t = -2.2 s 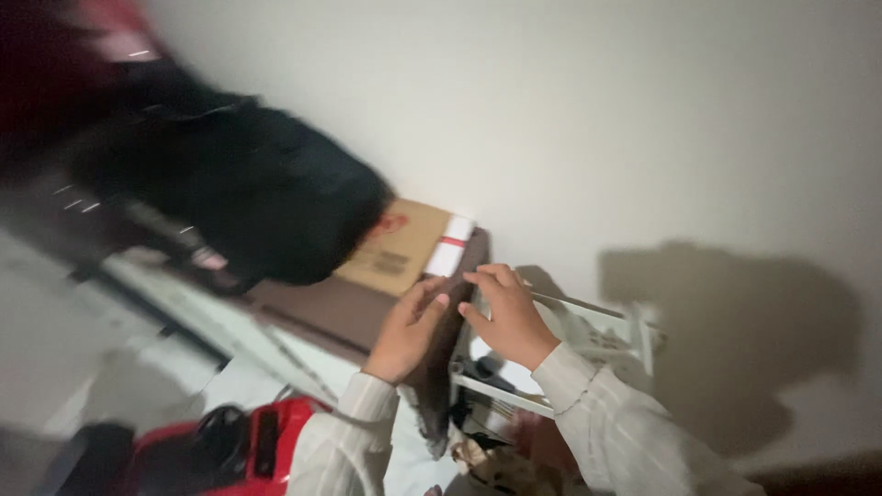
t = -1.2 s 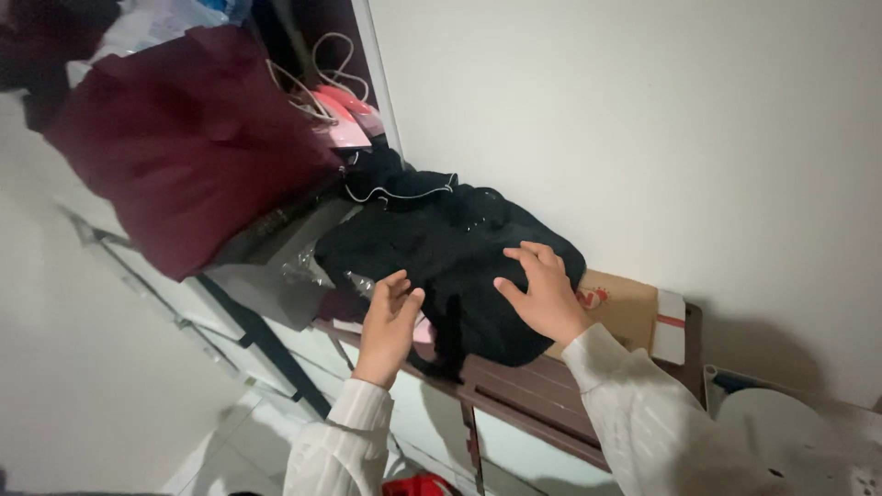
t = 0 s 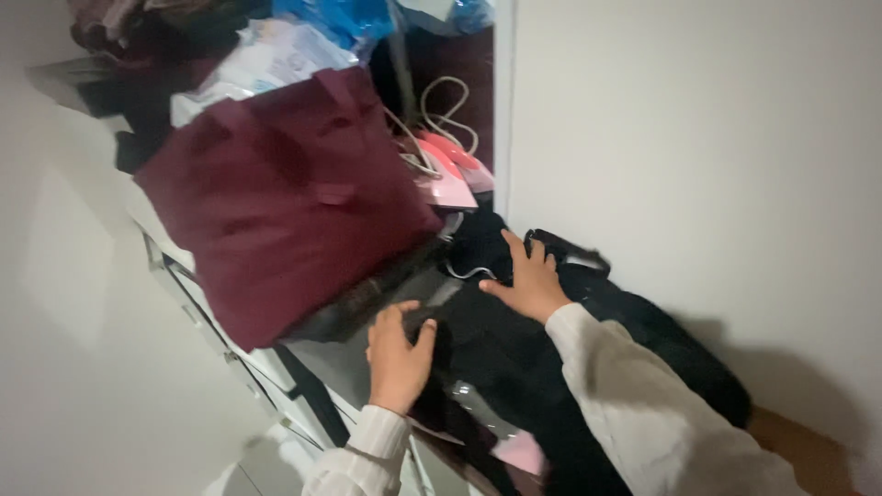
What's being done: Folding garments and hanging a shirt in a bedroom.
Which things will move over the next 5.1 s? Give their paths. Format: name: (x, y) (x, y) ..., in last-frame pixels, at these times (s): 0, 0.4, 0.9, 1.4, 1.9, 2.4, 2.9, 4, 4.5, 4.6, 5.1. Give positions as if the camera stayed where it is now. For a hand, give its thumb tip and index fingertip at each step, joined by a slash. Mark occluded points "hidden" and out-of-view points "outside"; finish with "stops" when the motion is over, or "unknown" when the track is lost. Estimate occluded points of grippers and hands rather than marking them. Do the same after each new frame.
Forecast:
black garment with white piping: (482, 245) (482, 245) (487, 234) (450, 184) (298, 14) outside (210, 80) hidden hidden hidden hidden
maroon tote bag: (283, 207) (283, 207) (283, 207) (283, 207) (294, 224) (303, 238) (297, 244) (326, 220) (326, 213) (329, 210) (326, 223)
left hand: (430, 322)/(414, 305) (391, 321)/(387, 306) (396, 307)/(396, 297) (399, 241)/(395, 223) (263, 130)/(207, 80) (264, 151)/(263, 142) (230, 152)/(238, 144) (244, 112)/(248, 99) (237, 91)/(236, 102) (238, 91)/(238, 105) (236, 107)/(231, 114)
right hand: (483, 286)/(510, 229) (440, 284)/(469, 237) (485, 269)/(489, 246) (471, 216)/(472, 202) (345, 46)/(336, 29) outside (243, 104)/(234, 84) (297, 97)/(300, 115) (360, 129)/(336, 90) (353, 100)/(334, 87) (323, 102)/(327, 97)

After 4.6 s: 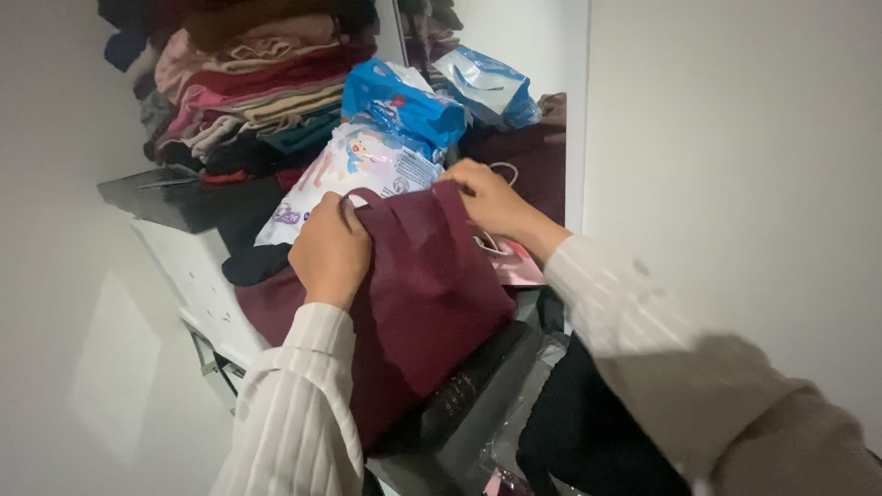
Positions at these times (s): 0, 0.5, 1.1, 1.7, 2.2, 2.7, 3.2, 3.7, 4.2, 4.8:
maroon tote bag: (413, 303) (403, 314) (390, 313) (392, 327) (400, 319) (402, 314) (398, 318) (384, 315) (402, 313) (401, 312)
white printed plastic package: (356, 168) (356, 168) (293, 176) (271, 212) (266, 160) (258, 164) (267, 188) (270, 212) (293, 210) (306, 202)
blue plastic package: (402, 106) (402, 106) (402, 106) (402, 106) (402, 106) (402, 106) (402, 106) (402, 106) (377, 142) (429, 161)
left hand: (348, 201)/(344, 212) (335, 213)/(326, 220) (277, 236)/(248, 245) (333, 288)/(298, 301) (333, 269)/(286, 201) (330, 249)/(311, 246) (315, 251)/(303, 246) (282, 290)/(267, 295) (299, 286)/(285, 298) (274, 240)/(262, 222)
right hand: (451, 199)/(432, 188) (407, 200)/(408, 194) (405, 128)/(394, 118) (348, 201)/(322, 205) (359, 123)/(352, 111) (314, 107)/(313, 92) (305, 139)/(312, 129) (316, 144)/(319, 144) (423, 174)/(418, 174) (448, 139)/(462, 152)

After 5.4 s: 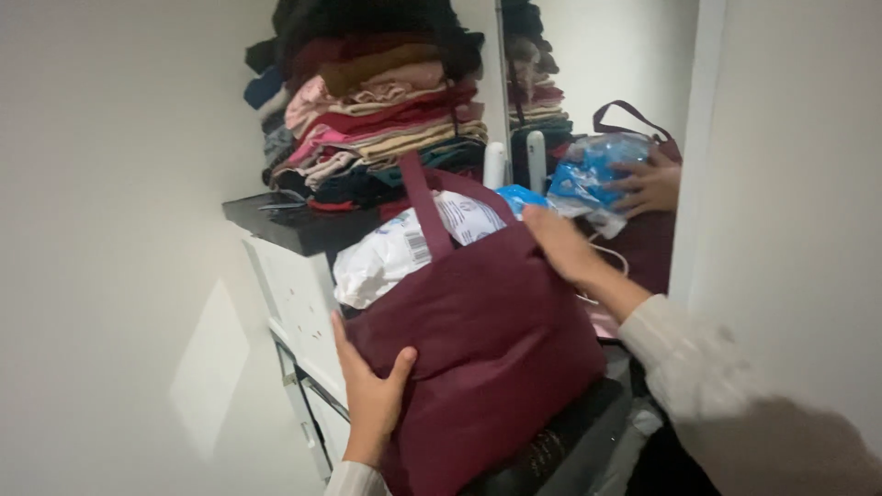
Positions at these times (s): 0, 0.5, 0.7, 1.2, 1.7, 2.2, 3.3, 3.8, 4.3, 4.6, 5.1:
black fabric bag: (675, 462) (675, 462) (675, 462) (675, 462) (675, 462) (675, 462) (675, 462) (675, 462) (675, 462) outside outside
maroon tote bag: (482, 351) (474, 355) (472, 363) (432, 383) (420, 380) (426, 374) (446, 359) (472, 363) stops
blue plastic package: (524, 204) (530, 208) (534, 220) stops
grey shirt in clear plastic: (627, 448) (627, 448) (627, 448) (627, 448) (627, 448) (627, 448) (627, 448) (627, 448) (627, 448) (627, 448) outside
left hand: (415, 347)/(331, 312) (402, 324)/(341, 299) (357, 306)/(347, 300) (360, 306)/(373, 291) (328, 280)/(347, 289) (324, 283)/(319, 277) (519, 321)/(476, 275) (661, 494)/(623, 452) (656, 493)/(611, 474) (661, 455)/(646, 459) (712, 460)/(684, 438)
right hand: (536, 212)/(532, 209) (534, 220)/(527, 215) (537, 232)/(536, 216) (369, 308)/(388, 276) (351, 299)/(364, 292) (416, 200)/(437, 199) (524, 307)/(535, 261) (652, 446)/(641, 408) outside/(658, 450) outside/(673, 440) (871, 483)/outside

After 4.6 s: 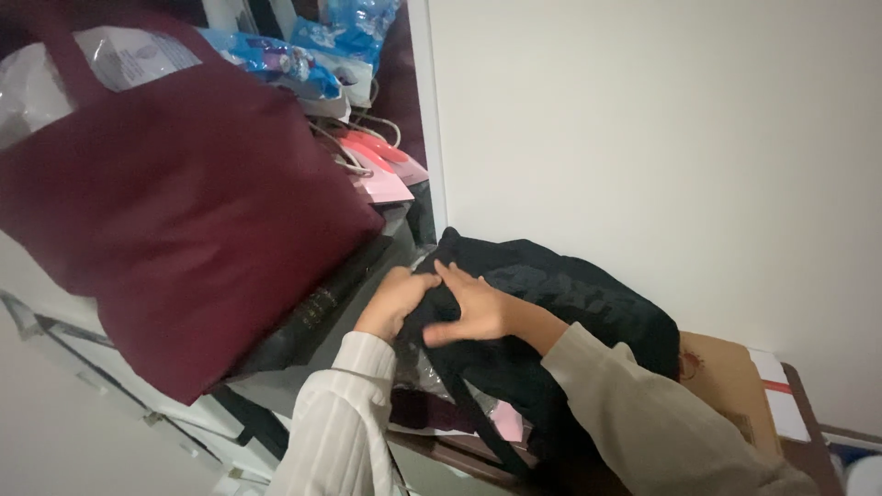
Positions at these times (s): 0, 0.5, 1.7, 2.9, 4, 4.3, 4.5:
black fabric bag: (544, 331) (563, 317) (708, 252) (681, 422) (651, 401) stops
grey shirt in clear plastic: (420, 361) (457, 336) (443, 326) (443, 326) (445, 311) (434, 309) (445, 339)
left hand: (435, 279)/(430, 287) (464, 269)/(450, 261) (461, 422)/(504, 409) (472, 406)/(500, 373) (507, 407)/(479, 360) (498, 415)/(478, 359) (487, 427)/(486, 421)
right hand: (431, 333)/(441, 264) (553, 254)/(561, 242) (786, 222)/(804, 195) (658, 464)/(649, 459) (469, 258)/(484, 264) (485, 256)/(487, 271) (496, 311)/(486, 320)

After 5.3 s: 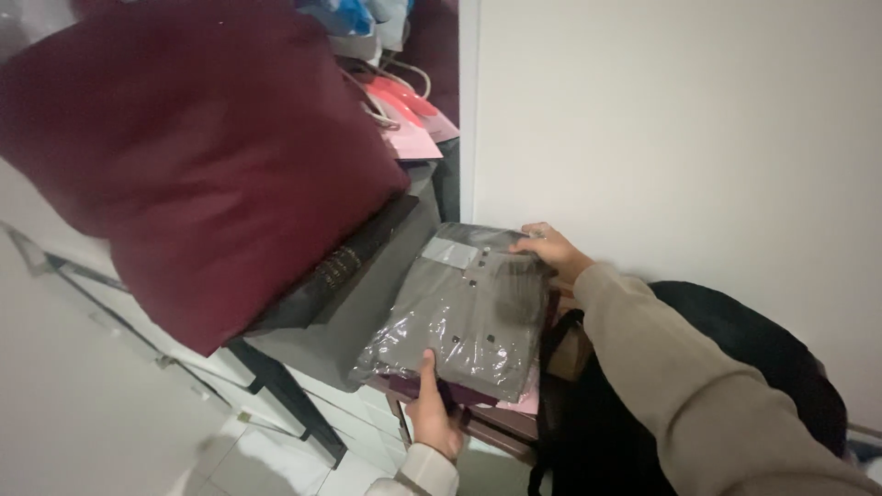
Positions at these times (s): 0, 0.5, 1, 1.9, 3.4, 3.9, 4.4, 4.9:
black fabric bag: (675, 393) (675, 393) (675, 393) (675, 393) (675, 393) (675, 393) (700, 458) (727, 455)
left hand: (424, 353)/(427, 357) (431, 344)/(443, 363) (440, 324)/(443, 337) (494, 310)/(433, 265) (533, 332)/(502, 294) (567, 488)/outside (606, 495)/(612, 493) (608, 479)/(574, 460)
right hand: (509, 244)/(524, 228) (504, 253)/(514, 251) (533, 256)/(536, 268) (451, 283)/(455, 239) (526, 270)/(523, 240) (638, 353)/(637, 326) (657, 430)/(655, 357) (682, 446)/(657, 369)

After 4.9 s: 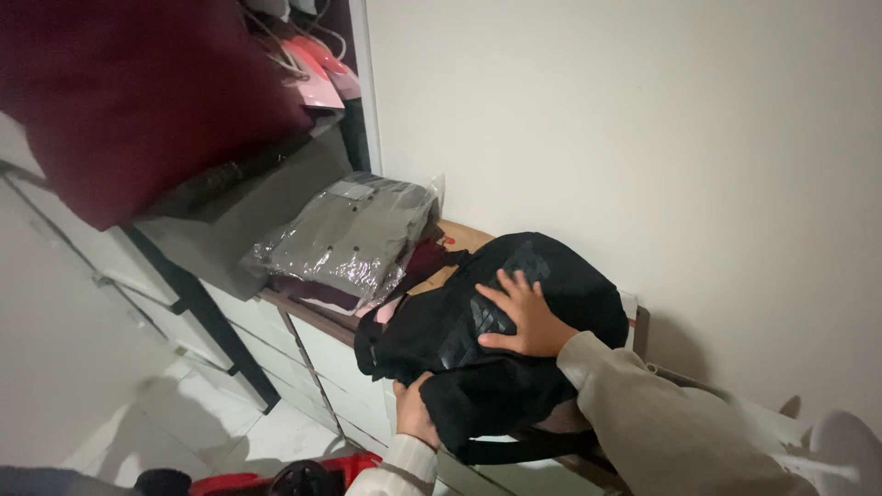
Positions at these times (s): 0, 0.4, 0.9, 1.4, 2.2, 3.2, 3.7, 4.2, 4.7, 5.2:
black fabric bag: (496, 338) (530, 331) (498, 255) (451, 172) (436, 173) (490, 210) (473, 257) (464, 254) (468, 230) (439, 178)
left hand: (432, 373)/(415, 363) (431, 330)/(419, 307) (462, 179)/(462, 152) (459, 85)/(473, 64) (462, 73)/(471, 53) (437, 189)/(443, 181) (390, 267)/(400, 249) (383, 276)/(390, 271) (462, 280)/(404, 244) (391, 93)/(359, 90)
right hand: (484, 344)/(481, 287) (522, 426)/(458, 332) (461, 282)/(469, 215) (403, 192)/(441, 140) (502, 39)/(455, 58) (530, 107)/(547, 87) (522, 145)/(520, 175) (523, 196)/(515, 180) (511, 180)/(507, 171) (523, 117)/(522, 131)

